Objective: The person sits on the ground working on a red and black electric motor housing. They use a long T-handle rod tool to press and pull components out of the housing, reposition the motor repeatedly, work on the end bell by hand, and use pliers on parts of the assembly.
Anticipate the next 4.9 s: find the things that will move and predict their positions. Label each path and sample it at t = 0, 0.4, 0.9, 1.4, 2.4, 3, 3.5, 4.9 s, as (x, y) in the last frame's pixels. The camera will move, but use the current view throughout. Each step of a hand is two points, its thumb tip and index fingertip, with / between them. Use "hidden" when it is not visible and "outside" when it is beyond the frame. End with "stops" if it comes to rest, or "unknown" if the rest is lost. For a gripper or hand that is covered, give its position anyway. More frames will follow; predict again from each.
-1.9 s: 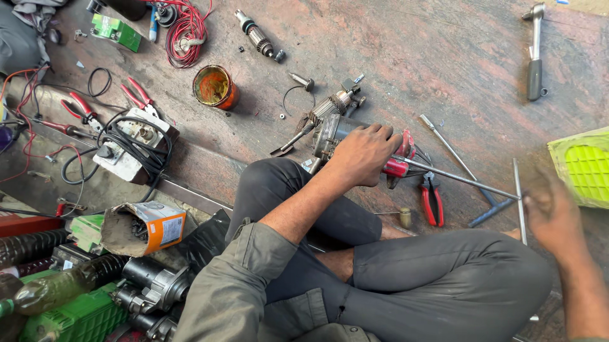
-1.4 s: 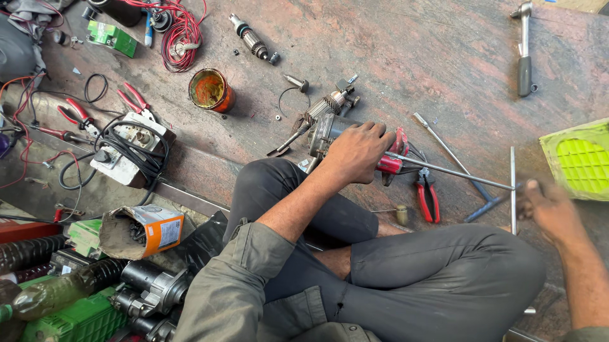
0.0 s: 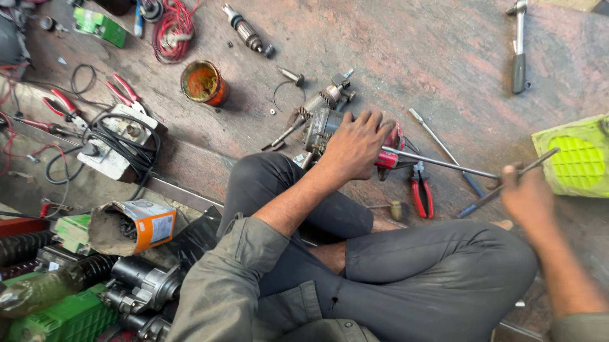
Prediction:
red and black starter motor: (350, 141) (350, 141) (350, 135) (364, 141) (361, 138) (361, 138) (357, 140) (367, 140)
thin steel T-handle socket wrench: (447, 165) (444, 165) (447, 158) (479, 156) (459, 156) (462, 156) (451, 150) (453, 145)
left hand: (364, 160)/(387, 123) (367, 165)/(391, 128) (370, 152)/(388, 130) (369, 147)/(379, 127) (379, 146)/(370, 117) (380, 148)/(374, 116) (378, 145)/(375, 117) (379, 136)/(381, 110)
right hand: (505, 162)/(519, 165) (485, 156)/(536, 164) (486, 172)/(483, 180) (557, 148)/(545, 144) (533, 145)/(529, 143) (558, 158)/(572, 149) (508, 141)/(558, 130) (519, 133)/(579, 134)

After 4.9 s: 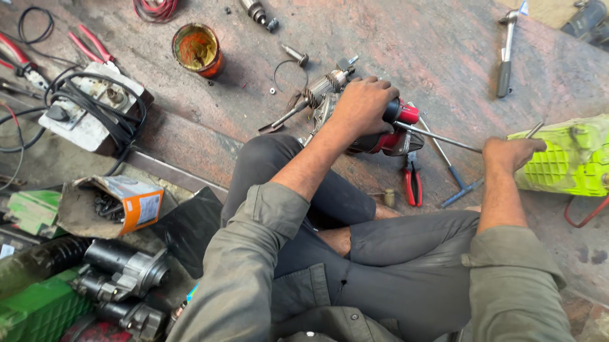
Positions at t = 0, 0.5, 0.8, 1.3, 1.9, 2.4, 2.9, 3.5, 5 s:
red and black starter motor: (373, 128) (364, 123) (367, 122) (355, 125) (365, 101) (382, 121) (377, 116) (375, 116) (381, 110)
thin steel T-handle socket wrench: (445, 140) (462, 148) (438, 156) stops
left hand: (385, 125)/(391, 100) (366, 122)/(362, 79) (355, 109)/(320, 90) (321, 93)/(322, 103) (363, 71)/(343, 58) (378, 110)/(357, 98) (380, 108)/(380, 87) (372, 112)/(374, 90) (375, 117)/(375, 104)
right hand: (500, 133)/(548, 138) (542, 171)/(561, 179) (469, 107)/(503, 92) (376, 113)/(374, 94) (381, 119)/(406, 98) (390, 133)/(398, 115) (402, 149)/(397, 145) (399, 162)/(396, 162) (411, 169)/(414, 164)

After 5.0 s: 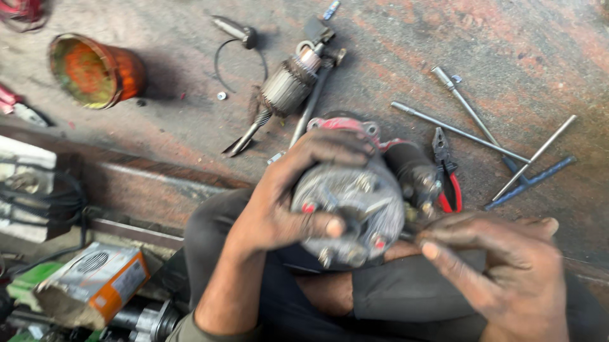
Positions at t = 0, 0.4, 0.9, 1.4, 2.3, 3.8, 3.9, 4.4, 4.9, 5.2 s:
red and black starter motor: (360, 201) (357, 207) (357, 197) (357, 197) (378, 145) (347, 169) (349, 162) (355, 159) stops
small silver nut: (222, 95) (222, 95) (222, 95) (222, 95) hidden (402, 87) (410, 95) (424, 110) (427, 104) (429, 100)
left hand: (343, 238)/(352, 172) (349, 217)/(361, 149) (350, 203)/(366, 137) (357, 205)/(368, 131) (224, 82)/(227, 82) (276, 125)/(263, 102) (286, 107)/(292, 92) (300, 102)/(316, 97) stops
right hand: (428, 245)/(434, 234) (429, 205)/(440, 205) (433, 193)/(453, 183) (429, 178)/(439, 165) (446, 165)/(467, 162) (421, 172)/(433, 159) (421, 179)/(435, 166) (424, 187)/(431, 176) (419, 179)/(434, 173) (412, 170)/(436, 168)

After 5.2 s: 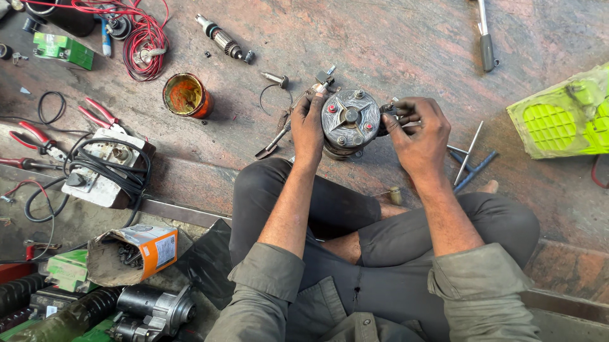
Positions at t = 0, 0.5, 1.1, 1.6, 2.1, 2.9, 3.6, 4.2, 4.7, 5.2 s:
left hand: (318, 94)/(327, 97) (318, 94)/(328, 102) (319, 94)/(328, 100) (316, 96)/(325, 98) (319, 96)/(327, 98) (328, 93)/(331, 100) (302, 115)/(291, 113) (318, 123)/(310, 125) (291, 137)/(282, 124) (283, 173)/(271, 164)
right hand: (384, 117)/(396, 112) (392, 126)/(395, 114) (384, 125)/(397, 120) (385, 135)/(396, 116) (386, 128)/(396, 117) (397, 126)/(406, 116) (395, 122)/(402, 116) (401, 121)/(406, 115) (540, 204)/(552, 215) (445, 306)/(458, 293)

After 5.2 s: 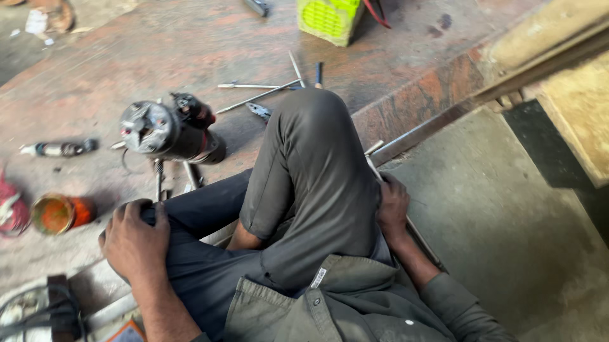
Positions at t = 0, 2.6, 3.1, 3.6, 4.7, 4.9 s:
red and black starter motor: (171, 130) (180, 137) (179, 136) (179, 134) (184, 137) (184, 137)
thick steel T-handle socket wrench: (404, 217) hidden hidden outside hidden hidden
left hand: (162, 206)/(147, 207) (200, 111)/(180, 95) (203, 112)/(179, 94) (202, 108)/(186, 102) (204, 111)/(174, 92) (203, 114)/(174, 89)

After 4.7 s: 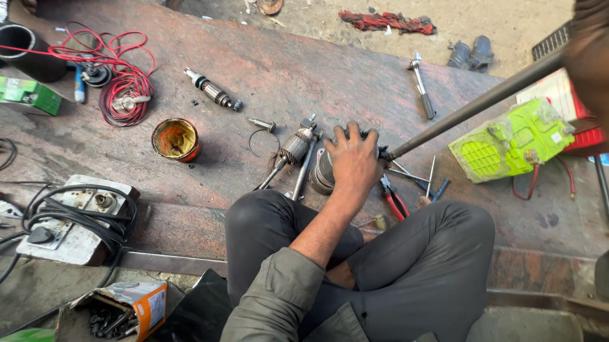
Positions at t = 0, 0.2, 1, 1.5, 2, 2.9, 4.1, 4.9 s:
red and black starter motor: (343, 167) (340, 166) (353, 152) (344, 155) (334, 145) (315, 167) (327, 161) (330, 159)
left hand: (380, 163)/(372, 135) (373, 163)/(373, 133) (359, 186)/(330, 124) (362, 182)/(331, 129) (340, 169)/(310, 114) (276, 143)/(284, 149) (325, 187)/(330, 159) (339, 145)/(327, 127)

